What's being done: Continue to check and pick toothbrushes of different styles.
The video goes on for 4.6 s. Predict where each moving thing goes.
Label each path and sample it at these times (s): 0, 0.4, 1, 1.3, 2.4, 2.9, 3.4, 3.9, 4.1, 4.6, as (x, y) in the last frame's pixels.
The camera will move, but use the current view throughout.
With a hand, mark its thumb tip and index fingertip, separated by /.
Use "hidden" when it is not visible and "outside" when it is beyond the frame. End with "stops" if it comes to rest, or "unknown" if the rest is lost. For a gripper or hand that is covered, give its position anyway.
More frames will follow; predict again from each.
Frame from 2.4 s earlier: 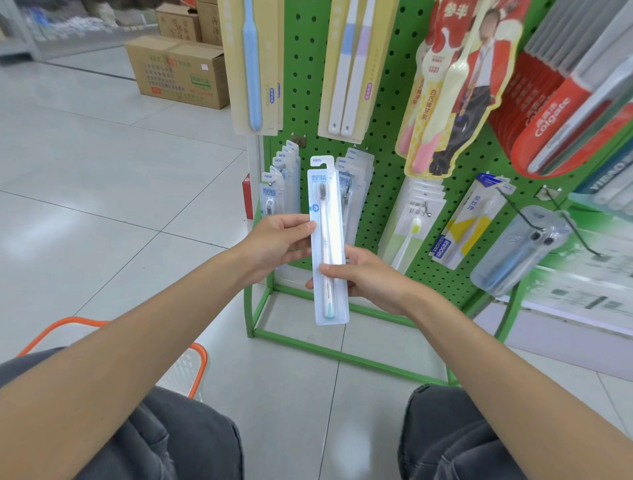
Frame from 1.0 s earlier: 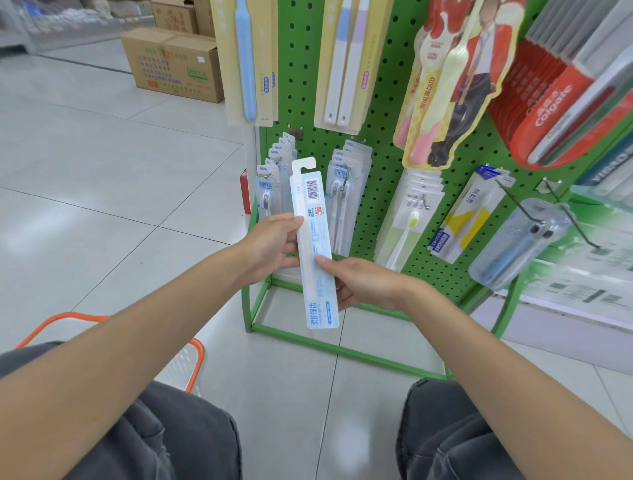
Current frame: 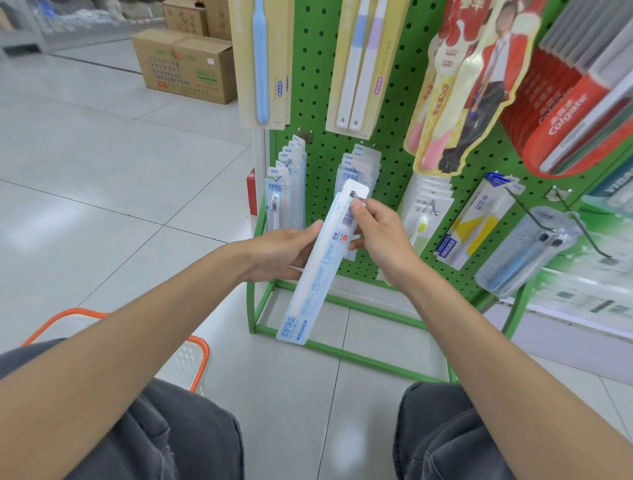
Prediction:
white toothbrush in pale blue pack: (322, 263) (317, 248) (307, 217) (301, 217) (294, 209) hidden hidden hidden hidden hidden
white toothbrush in pale blue pack: hidden hidden hidden hidden hidden (298, 216) (310, 229) (328, 259) (323, 265) (325, 271)
left hand: (325, 222)/(340, 250) (327, 229)/(319, 245) (291, 179)/(286, 155) (281, 179)/(283, 161) (283, 181)/(287, 162) (283, 180)/(286, 160) (285, 181)/(287, 161) (297, 210)/(297, 198) (325, 244)/(325, 242) (321, 248)/(315, 262)
right hand: (355, 204)/(341, 215) (325, 194)/(319, 212) (312, 186)/(308, 197) (302, 178)/(293, 188) (296, 174)/(298, 172) (302, 175)/(297, 178) (321, 203)/(319, 216) (343, 227)/(341, 236) (354, 225)/(349, 230) (351, 210)/(354, 239)

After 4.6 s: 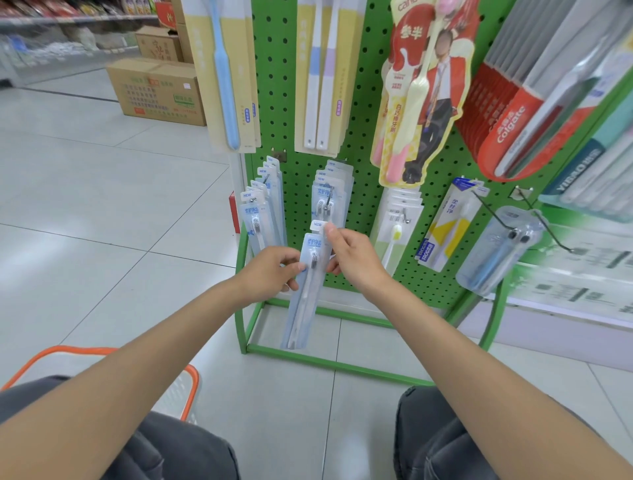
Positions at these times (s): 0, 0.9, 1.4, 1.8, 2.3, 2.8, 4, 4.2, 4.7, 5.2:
white toothbrush in pale blue pack: (307, 286) (292, 243) (298, 245) (303, 261) (306, 281) (306, 282) (287, 228) (279, 220) stops
left hand: (301, 264)/(296, 278) (306, 225)/(292, 217) (288, 238)/(297, 221) (296, 254)/(309, 244) (304, 267)/(318, 260) (324, 270)/(316, 263) (263, 208)/(252, 185) (258, 202)/(251, 183) stops
right hand: (326, 225)/(332, 252) (302, 309)/(314, 310) (282, 318)/(290, 295) (292, 282)/(292, 289) (344, 219)/(335, 234) (337, 210)/(320, 224) (303, 203)/(297, 206) (295, 195)/(289, 194) (287, 187)/(276, 188) (277, 189)/(271, 186)

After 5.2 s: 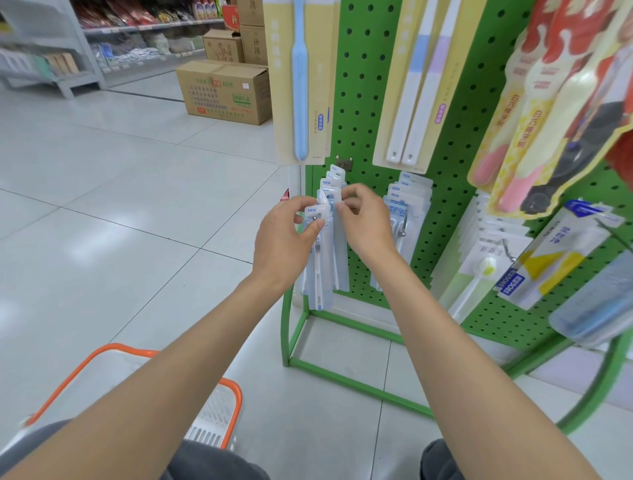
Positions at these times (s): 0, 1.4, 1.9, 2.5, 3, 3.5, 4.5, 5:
white toothbrush in pale blue pack: hidden (342, 237) (353, 287) (365, 324) (374, 310) (372, 313) (371, 305) (383, 349)
left hand: (318, 218)/(316, 200) (319, 216)/(314, 200) (320, 269)/(315, 269) (378, 299)/(363, 297) (361, 253)/(359, 255) (382, 260)/(363, 257) (360, 288)/(365, 263) (394, 306)/(416, 312)
right hand: (342, 203)/(335, 200) (356, 195)/(348, 196) (370, 245)/(363, 248) (388, 264)/(391, 281) (376, 310)/(391, 317) (367, 346)/(379, 349) (364, 408)/(365, 392) (416, 307)/(415, 295)

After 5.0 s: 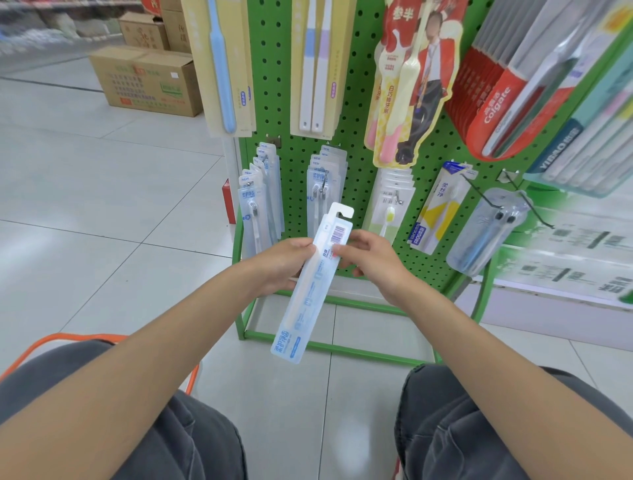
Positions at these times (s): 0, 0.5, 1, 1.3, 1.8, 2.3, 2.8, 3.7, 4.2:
white toothbrush in pale blue pack: (313, 284) (322, 284) (316, 266) (321, 254) (291, 221) (281, 198) (274, 202) hidden hidden
white toothbrush in pale blue pack: hidden hidden hidden hidden hidden hidden hidden (270, 189) (277, 202)
left hand: (318, 249)/(334, 251) (322, 240)/(339, 254) (332, 249)/(312, 263) (319, 257)/(315, 252) (261, 197)/(246, 165) (255, 187)/(241, 160) (256, 182)/(243, 156) (255, 187)/(245, 161) (257, 187)/(239, 158)
right hand: (335, 248)/(335, 240) (352, 224)/(344, 230) (340, 224)/(329, 230) (335, 212)/(332, 222) (304, 208)/(298, 211) (297, 176)/(288, 181) (269, 170)/(264, 174) (274, 155)/(269, 154) (290, 162)/(283, 169)

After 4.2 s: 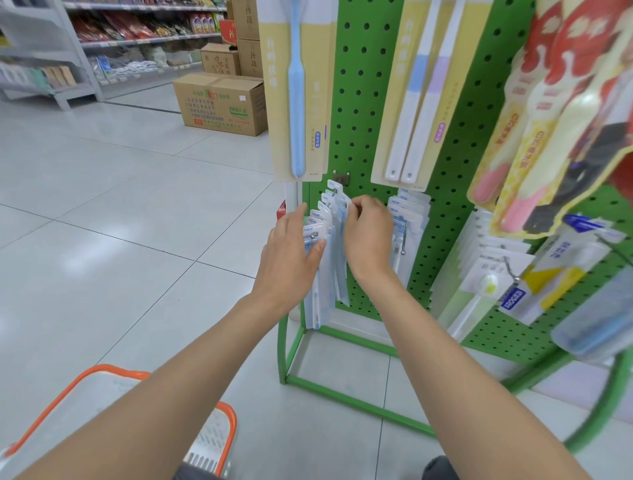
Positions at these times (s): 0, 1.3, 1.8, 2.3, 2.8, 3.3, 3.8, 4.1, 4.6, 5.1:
white toothbrush in pale blue pack: (340, 249) (386, 354) (382, 353) (377, 327) (371, 314) (371, 310) (369, 314) (382, 335) (387, 345) (395, 353)
left hand: (321, 237)/(303, 201) (381, 302)/(385, 304) (383, 315)/(375, 321) (371, 282)/(372, 284) (357, 268)/(358, 271) (378, 293)/(379, 284) (361, 290)/(373, 277) (376, 307)/(395, 298) (381, 314)/(408, 310) (389, 307)/(408, 320)
right hand: (361, 205)/(351, 212) (395, 272)/(395, 285) (416, 263)/(409, 279) (380, 304)/(379, 308) (356, 381)/(359, 373) (356, 376)/(351, 320) (360, 382)/(359, 379) (371, 341)/(370, 325) (398, 298)/(390, 293) (426, 266)/(410, 295)

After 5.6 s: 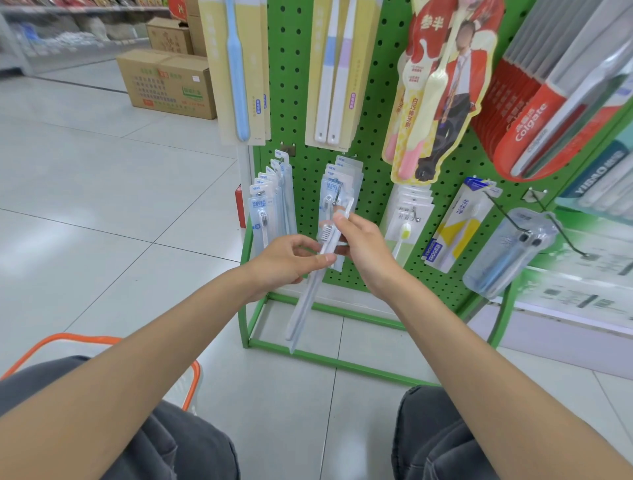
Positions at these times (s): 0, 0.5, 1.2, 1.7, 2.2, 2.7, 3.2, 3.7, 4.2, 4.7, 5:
white toothbrush in pale blue pack: (318, 275) (317, 265) (303, 228) (292, 199) (293, 196) (292, 201) (281, 204) hidden hidden hidden hidden
white toothbrush in pale blue pack: (290, 200) (290, 200) (290, 200) (290, 200) (290, 200) (290, 200) (290, 200) (286, 195) (295, 204) (298, 269) (300, 285)
left hand: (336, 256)/(326, 250) (325, 260)/(309, 258) (270, 197)/(261, 197) (267, 197)/(258, 196) (266, 196)/(260, 196) (266, 195)/(260, 195) (266, 195)/(260, 196) (266, 193)/(260, 196) (266, 194)/(259, 196) (284, 251)/(279, 247) (312, 260)/(297, 256)
right hand: (335, 214)/(320, 218) (323, 216)/(332, 240) (314, 201)/(309, 211) (300, 177)/(297, 189) (302, 173)/(302, 182) (293, 175)/(290, 189) (287, 168)/(281, 176) (283, 176)/(283, 177) (305, 183)/(301, 189) (309, 238)/(309, 247) (313, 251)/(316, 261)

